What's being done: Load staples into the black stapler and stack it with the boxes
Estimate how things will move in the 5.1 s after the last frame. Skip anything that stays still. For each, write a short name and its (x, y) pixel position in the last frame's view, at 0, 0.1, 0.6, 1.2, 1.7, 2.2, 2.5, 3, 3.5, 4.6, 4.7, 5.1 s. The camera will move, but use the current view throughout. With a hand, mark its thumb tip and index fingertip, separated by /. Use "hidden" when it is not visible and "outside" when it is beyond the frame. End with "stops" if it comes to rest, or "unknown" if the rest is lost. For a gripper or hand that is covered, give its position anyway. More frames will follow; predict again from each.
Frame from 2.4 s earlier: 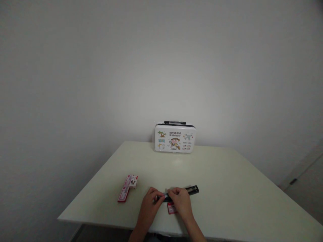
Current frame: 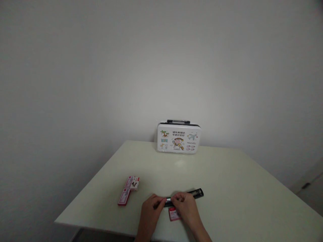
left hand: (166, 199)/(168, 203) (166, 199)/(167, 202) (165, 201)/(167, 204) (165, 202)/(165, 201) (165, 202)/(166, 198) (167, 204)/(167, 200) (167, 205)/(167, 201) (167, 205)/(167, 200) (167, 206)/(168, 200) (168, 209)/(165, 203) stops
right hand: (173, 197)/(173, 203) (173, 198)/(173, 202) (172, 199)/(174, 207) (170, 198)/(170, 199) (169, 202)/(167, 192) (172, 202)/(168, 201) (171, 202)/(168, 202) (171, 204)/(168, 203) (171, 203)/(169, 206) (175, 205)/(171, 201) (175, 206)/(171, 203) (198, 203)/(198, 197)

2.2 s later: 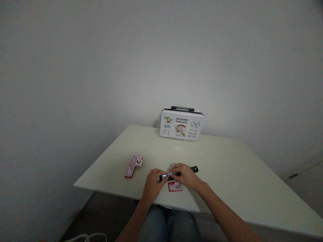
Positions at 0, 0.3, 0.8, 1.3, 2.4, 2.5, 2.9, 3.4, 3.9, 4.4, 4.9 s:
black stapler: (178, 174) (178, 175) (178, 174) (177, 175) (178, 175) (178, 176) (181, 177) (169, 176) (192, 179) (180, 180) (179, 179)
red staple box: (175, 186) (175, 186) (175, 186) (175, 186) (175, 186) (175, 186) (175, 186) (175, 186) (168, 184) (176, 184) (176, 184)
red staple box: (130, 171) (130, 171) (130, 171) (130, 171) (130, 171) (130, 171) (130, 171) (130, 171) (130, 171) (130, 171) (149, 181)
left hand: (168, 178)/(168, 175) (168, 179)/(168, 175) (168, 179)/(168, 175) (168, 179)/(169, 175) (169, 182)/(166, 177) (169, 182)/(166, 177) (169, 182)/(168, 176) (168, 181)/(166, 177) (168, 192)/(178, 177) (150, 172)/(146, 165) (150, 188)/(150, 175)
right hand: (172, 176)/(170, 176) (172, 176)/(169, 176) (172, 177)/(169, 177) (172, 177)/(170, 179) (175, 179)/(172, 176) (175, 179)/(172, 177) (195, 178)/(196, 175) (171, 181)/(172, 176) (190, 174)/(190, 175) (180, 175)/(178, 175) (181, 176)/(178, 175)

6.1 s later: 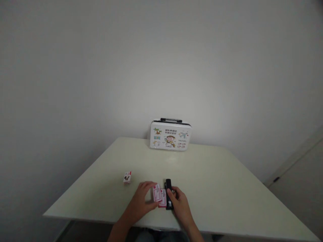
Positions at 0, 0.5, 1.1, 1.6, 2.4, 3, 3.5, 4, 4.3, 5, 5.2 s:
black stapler: (169, 194) (169, 191) (172, 191) (211, 189) stops
red staple box: (162, 206) (162, 206) (166, 206) (210, 201) (207, 202) stops
red staple box: (163, 200) (163, 200) (166, 204) (210, 198) (207, 200) stops
red staple box: (157, 192) (162, 194) (166, 195) (207, 192) stops
small white staple box: (127, 177) (125, 176) (164, 181) (202, 179) stops
left hand: (157, 205)/(158, 187) (130, 173)/(126, 171) (165, 181)/(164, 180) (203, 178)/(199, 177) (153, 191)/(155, 179) unknown
right hand: (170, 190)/(168, 190) (166, 203)/(173, 188) (166, 208)/(167, 192) (209, 202)/(205, 192) (175, 194)/(175, 181) (174, 194)/(175, 182) (185, 189)/(185, 180) (187, 186)/(190, 177) (188, 182)/(191, 174) unknown

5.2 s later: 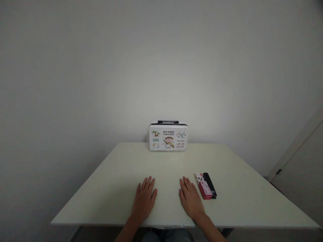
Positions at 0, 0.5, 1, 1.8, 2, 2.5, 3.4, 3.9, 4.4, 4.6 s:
black stapler: (210, 186) (210, 186) (210, 186) (209, 185) (201, 184) (161, 184) (173, 189) (173, 189) (164, 188) (165, 185)
red staple box: (206, 198) (206, 198) (206, 198) (206, 197) (196, 196) (178, 194) (149, 191) (156, 182) (163, 207) (164, 204)
red staple box: (206, 195) (206, 195) (206, 195) (206, 195) (196, 193) (172, 192) (130, 191) (129, 196) stops
red staple box: (206, 188) (206, 188) (206, 188) (206, 189) (196, 187) (152, 187) (140, 179) stops
small white staple box: (200, 177) (200, 177) (200, 177) (199, 178) (192, 176) (155, 177) (156, 171) stops
right hand: (181, 191)/(181, 180) (181, 191)/(181, 179) (181, 191)/(181, 180) (214, 182)/(210, 180) (202, 183)/(198, 184) (161, 181)/(159, 184) (174, 187)/(173, 188) (174, 195)/(178, 185) (163, 191)/(163, 184) (163, 182)/(165, 182)

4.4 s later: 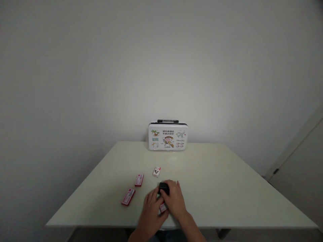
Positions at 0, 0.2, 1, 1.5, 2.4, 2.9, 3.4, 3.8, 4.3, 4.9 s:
black stapler: (164, 188) (165, 185) (178, 186) (177, 185) (179, 188) (177, 189) (177, 189) (177, 189) (177, 189) (170, 188)
red staple box: (163, 208) (164, 204) (166, 203) (172, 202) (165, 204) (165, 203) (165, 204) (172, 202) (169, 203) (169, 203)
left hand: (166, 211)/(168, 195) (165, 209)/(167, 196) (164, 211)/(164, 199) (164, 209)/(165, 199) (163, 210)/(166, 191) (162, 210)/(165, 201) (161, 211)/(164, 202) (160, 202)/(158, 205) (161, 201)/(162, 205) (172, 209)/(168, 194)
right hand: (163, 191)/(163, 184) (162, 182)/(165, 182) (171, 200)/(175, 207) (172, 189)/(171, 190) (161, 188)/(161, 189) (169, 204)/(167, 203) (171, 205)/(168, 205) (179, 209)/(180, 205) (176, 209)/(178, 206) (175, 187)/(175, 181)

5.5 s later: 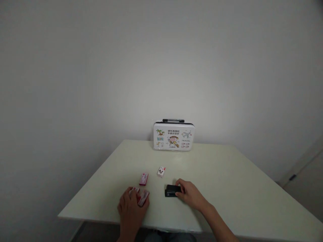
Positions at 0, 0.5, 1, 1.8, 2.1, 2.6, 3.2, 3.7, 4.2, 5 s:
black stapler: (174, 191) (175, 190) (180, 195) (141, 185) (138, 184) stops
red staple box: (143, 198) (143, 195) (160, 185) hidden hidden (131, 190) stops
red staple box: (133, 192) hidden hidden hidden hidden (124, 191) stops
red staple box: (144, 179) (144, 179) hidden hidden hidden (128, 179) stops
small white staple box: (161, 171) (161, 171) (162, 172) (136, 179) (133, 177) stops
left hand: (146, 197)/(141, 194) (144, 192)/(144, 179) (162, 182)/(161, 169) (134, 187)/(138, 178) (131, 183)/(134, 176) (168, 194)/(169, 181) stops
right hand: (178, 195)/(177, 188) (180, 195)/(179, 189) (177, 193)/(183, 196) (141, 187)/(144, 183) (137, 185)/(140, 182) (185, 190)/(186, 180) unknown

